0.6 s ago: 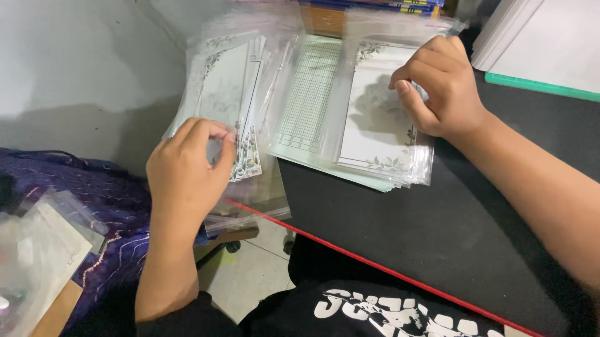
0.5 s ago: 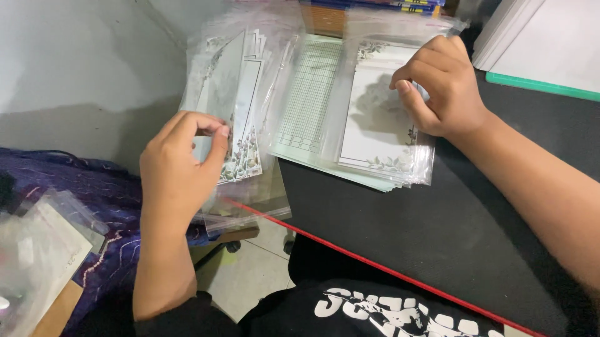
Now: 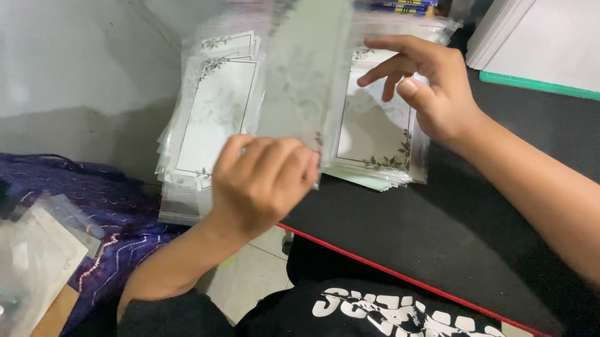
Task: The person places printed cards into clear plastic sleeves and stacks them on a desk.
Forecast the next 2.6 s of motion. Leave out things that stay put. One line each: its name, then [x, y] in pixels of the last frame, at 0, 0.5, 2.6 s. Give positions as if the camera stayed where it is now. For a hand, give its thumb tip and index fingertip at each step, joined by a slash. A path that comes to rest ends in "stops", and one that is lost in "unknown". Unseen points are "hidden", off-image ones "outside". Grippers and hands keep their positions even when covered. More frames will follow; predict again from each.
floral card in clear plastic sleeve: [305, 80] [409, 90] [404, 115]
left hand: [305, 147]/[301, 162] [338, 98]/[330, 89] [387, 51]/[390, 34]
right hand: [399, 79]/[370, 53] [444, 41]/[448, 51] [425, 51]/[442, 60]

